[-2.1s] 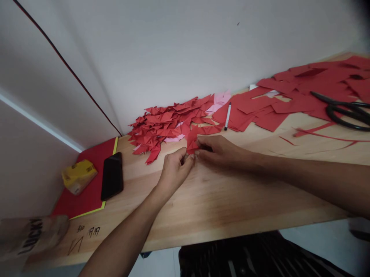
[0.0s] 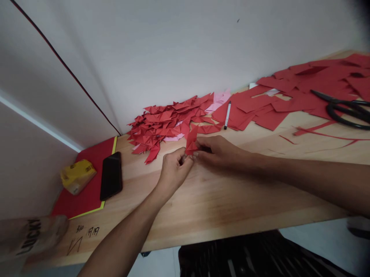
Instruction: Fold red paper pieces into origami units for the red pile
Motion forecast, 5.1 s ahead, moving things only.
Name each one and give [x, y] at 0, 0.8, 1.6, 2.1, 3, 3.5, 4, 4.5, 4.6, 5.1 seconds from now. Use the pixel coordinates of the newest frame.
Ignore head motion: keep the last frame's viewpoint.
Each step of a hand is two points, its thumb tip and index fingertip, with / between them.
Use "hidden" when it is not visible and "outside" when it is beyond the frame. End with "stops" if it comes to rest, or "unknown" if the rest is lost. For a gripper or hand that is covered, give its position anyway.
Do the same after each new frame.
left hand: [192, 156]/[191, 165] [191, 151]/[185, 146] [188, 155]/[188, 155] [189, 156]/[192, 152] [190, 155]/[188, 154] [189, 157]/[191, 155] [194, 154]/[189, 152] [195, 151]/[190, 157] [196, 151]/[190, 159] [194, 155]/[193, 163]

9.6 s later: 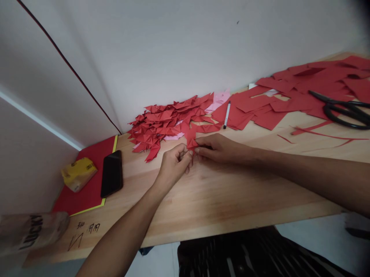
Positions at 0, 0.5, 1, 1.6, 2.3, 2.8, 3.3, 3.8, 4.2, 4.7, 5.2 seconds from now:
red folded origami paper piece: [191, 141] [191, 141] [193, 140] [195, 138] [195, 135] [193, 138] [186, 142] [184, 150] [193, 144] [189, 156] [190, 157]
left hand: [193, 152]/[189, 160] [189, 151]/[189, 160] [189, 155]/[188, 163] [192, 151]/[190, 159] [194, 152]/[193, 158] [190, 144]/[185, 152] [187, 147]/[188, 145] [185, 149]/[191, 146] [190, 147]/[190, 145] [189, 149]/[190, 151] [188, 149]/[190, 150]
right hand: [199, 151]/[204, 156] [200, 150]/[202, 155] [193, 146]/[202, 153] [197, 138]/[210, 146] [198, 129]/[203, 140] [197, 133]/[206, 147] [198, 138]/[196, 141] [197, 143]/[195, 144] [196, 144]/[204, 146] [194, 147]/[189, 149] [195, 146]/[188, 147]

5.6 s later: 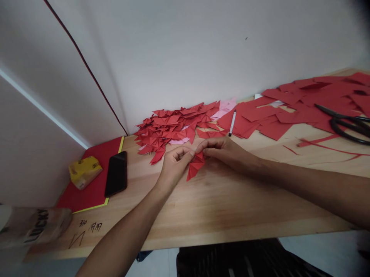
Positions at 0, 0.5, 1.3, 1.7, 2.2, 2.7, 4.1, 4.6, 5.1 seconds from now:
red folded origami paper piece: [196, 164] [194, 163] [198, 164] [200, 166] [199, 166] [199, 165] [192, 142] stops
left hand: [194, 152]/[195, 157] [192, 151]/[192, 157] [193, 154]/[194, 161] [196, 156]/[197, 162] [194, 158]/[196, 164] [194, 159]/[196, 165] [194, 151]/[197, 152] [195, 152]/[191, 150] [197, 154]/[191, 149]
right hand: [203, 152]/[196, 155] [202, 153]/[198, 153] [201, 150]/[202, 156] [203, 150]/[206, 157] [202, 156]/[204, 161] [203, 155]/[206, 161] [203, 148]/[200, 152] [201, 153]/[196, 153] [200, 155]/[195, 154]

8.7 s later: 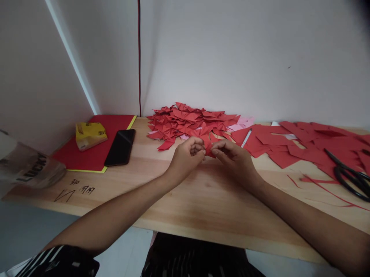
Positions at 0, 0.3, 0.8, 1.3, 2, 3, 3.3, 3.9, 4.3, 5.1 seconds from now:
left hand: [205, 153]/[204, 148] [209, 152]/[203, 148] [206, 158]/[207, 149] [207, 156]/[204, 151] [204, 156]/[202, 149] [205, 157]/[204, 149] [205, 155]/[203, 148] [205, 155]/[204, 147] [206, 155]/[206, 150] [206, 156]/[205, 160]
right hand: [213, 150]/[212, 153] [213, 152]/[212, 154] [210, 158]/[209, 160] [210, 156]/[210, 157] [210, 156]/[210, 159] [211, 154]/[210, 158] [211, 154]/[213, 156] [208, 154]/[208, 150] [210, 154]/[211, 155] [209, 155]/[214, 162]

